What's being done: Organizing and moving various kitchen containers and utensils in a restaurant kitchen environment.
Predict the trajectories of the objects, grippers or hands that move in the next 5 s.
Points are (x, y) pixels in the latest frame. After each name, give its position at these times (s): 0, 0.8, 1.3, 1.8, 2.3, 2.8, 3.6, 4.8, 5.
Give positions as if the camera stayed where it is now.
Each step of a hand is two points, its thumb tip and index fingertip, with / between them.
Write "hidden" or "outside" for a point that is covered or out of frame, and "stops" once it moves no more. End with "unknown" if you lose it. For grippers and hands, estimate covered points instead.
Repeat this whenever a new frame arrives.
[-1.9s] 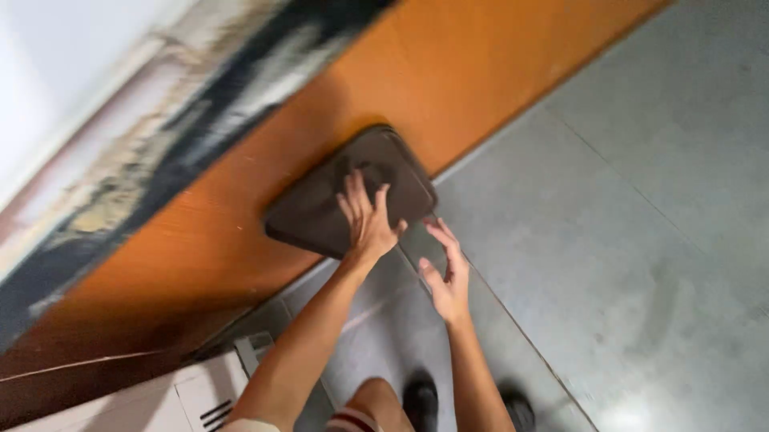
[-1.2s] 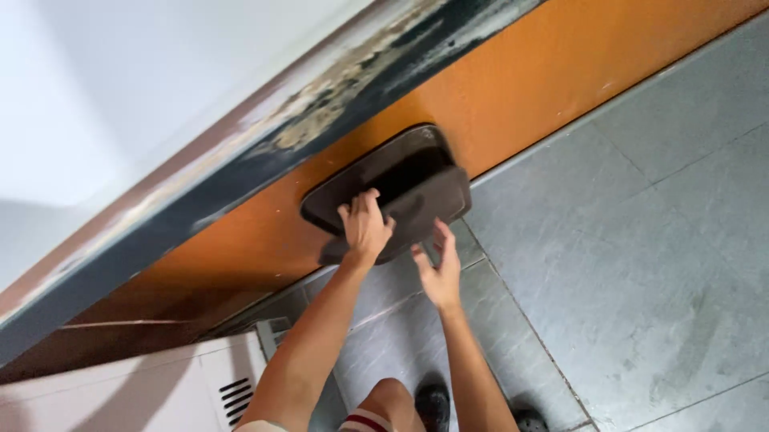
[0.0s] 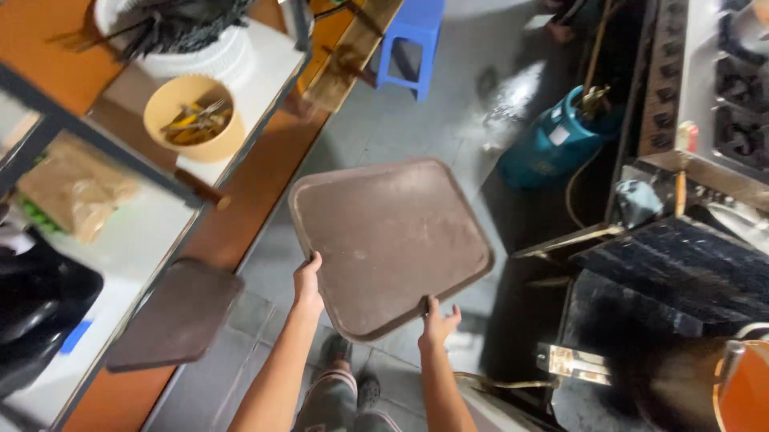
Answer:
brown plastic serving tray: (390, 246) (533, 29) outside outside outside outside outside outside outside
left hand: (320, 250)/(325, 251) (393, 80)/(389, 82) (424, 1)/(421, 5) outside/(379, 2) outside/(377, 4) outside outside/(369, 1) (404, 21)/(382, 23) (398, 13)/(394, 20)
right hand: (434, 292)/(453, 293) (523, 104)/(530, 95) (523, 12)/outside outside outside outside outside outside outside

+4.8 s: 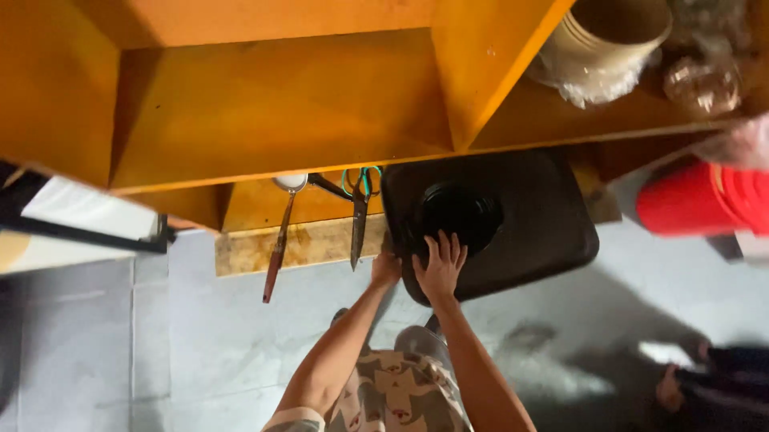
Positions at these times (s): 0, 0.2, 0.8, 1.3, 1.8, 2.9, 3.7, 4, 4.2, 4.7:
brown plastic serving tray: (490, 222) (483, 212) (467, 205) stops
black bowl: (457, 218) (441, 196) stops
green-handled scissors: (359, 206) (359, 206) (347, 187) (309, 191) (303, 189) stops
plastic bottle of orange liquid: (228, 154) (228, 154) (228, 154) (228, 154) (228, 154) (240, 205) (218, 222) stops
left hand: (401, 258)/(387, 235) (397, 250)/(392, 249) (358, 245)/(354, 215) (323, 237)/(303, 209) (316, 256)/(309, 246) (238, 233)/(231, 230) (127, 279)/(135, 273) (50, 267)/(64, 259) (4, 275)/(11, 273) outside
right hand: (415, 254)/(427, 234) (410, 257)/(423, 239) (387, 250)/(390, 239) (339, 257)/(339, 251) (319, 270)/(319, 263) (254, 236)/(278, 214) (120, 288)/(119, 280) (7, 286)/(8, 262) outside outside

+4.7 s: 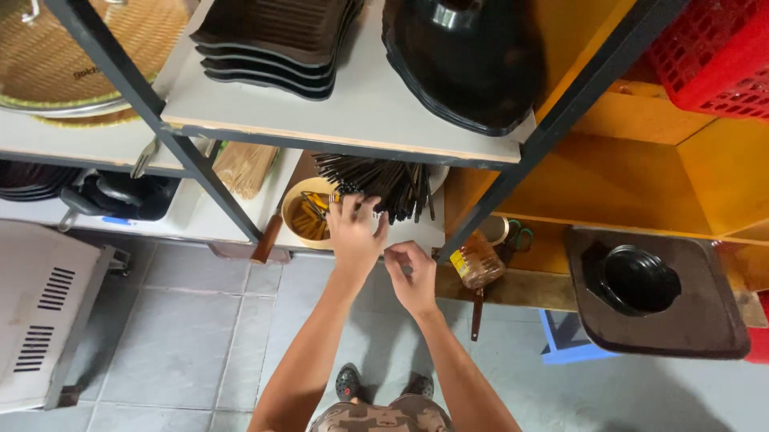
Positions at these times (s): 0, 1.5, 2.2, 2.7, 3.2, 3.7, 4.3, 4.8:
pair of black chopsticks: hidden (397, 234) (381, 227) (292, 248) (255, 259) (294, 254) (386, 281) (541, 308)
left hand: (382, 212)/(378, 199) (376, 209)/(374, 196) (352, 212)/(347, 204) (220, 302)/(229, 294) (199, 338)/(206, 329) (252, 329)/(257, 321) (385, 333)/(383, 323) (540, 356)/(539, 349)
right hand: (388, 253)/(390, 250) (394, 237)/(387, 241) (375, 241)/(370, 247) (274, 274)/(267, 272) (216, 315)/(214, 315) (256, 312)/(257, 309) (383, 325)/(381, 318) (550, 345)/(548, 339)

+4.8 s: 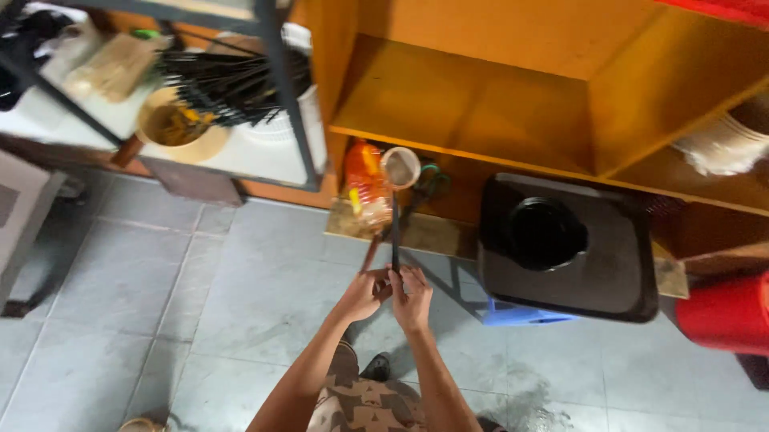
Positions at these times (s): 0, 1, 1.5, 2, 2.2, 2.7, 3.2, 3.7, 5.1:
pair of black chopsticks: (395, 238) (462, 241) (474, 243) (473, 229) (477, 230) hidden hidden hidden hidden
left hand: (391, 286)/(393, 281) (473, 282)/(470, 275) (484, 280)/(478, 273) (479, 262)/(475, 257) (474, 270)/(470, 262) (303, 281)/(307, 275) (152, 292)/(162, 293) outside outside
right hand: (391, 272)/(391, 267) (476, 278)/(475, 273) (473, 280)/(473, 274) (476, 271)/(473, 260) (469, 273)/(468, 267) (309, 282)/(308, 277) (141, 283)/(141, 282) outside outside

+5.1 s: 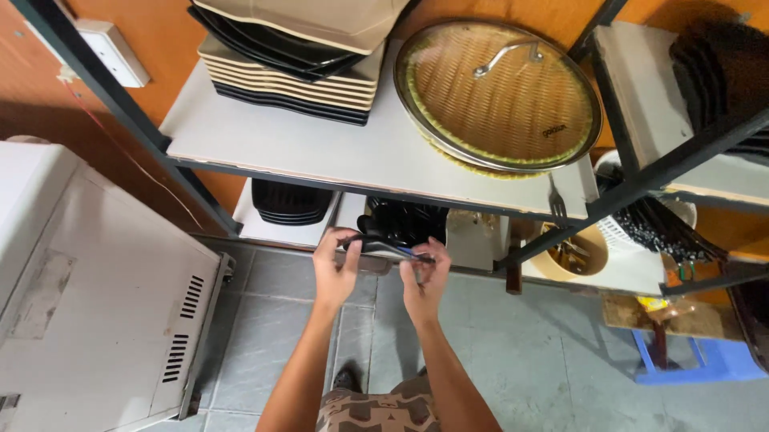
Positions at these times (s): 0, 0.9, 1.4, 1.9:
left hand: (357, 240)/(354, 233) (408, 269)/(407, 261) (536, 315)/(537, 309) (693, 395)/(689, 395)
right hand: (404, 263)/(426, 243) (421, 258)/(431, 236) (539, 318)/(548, 308) (719, 412)/(725, 404)

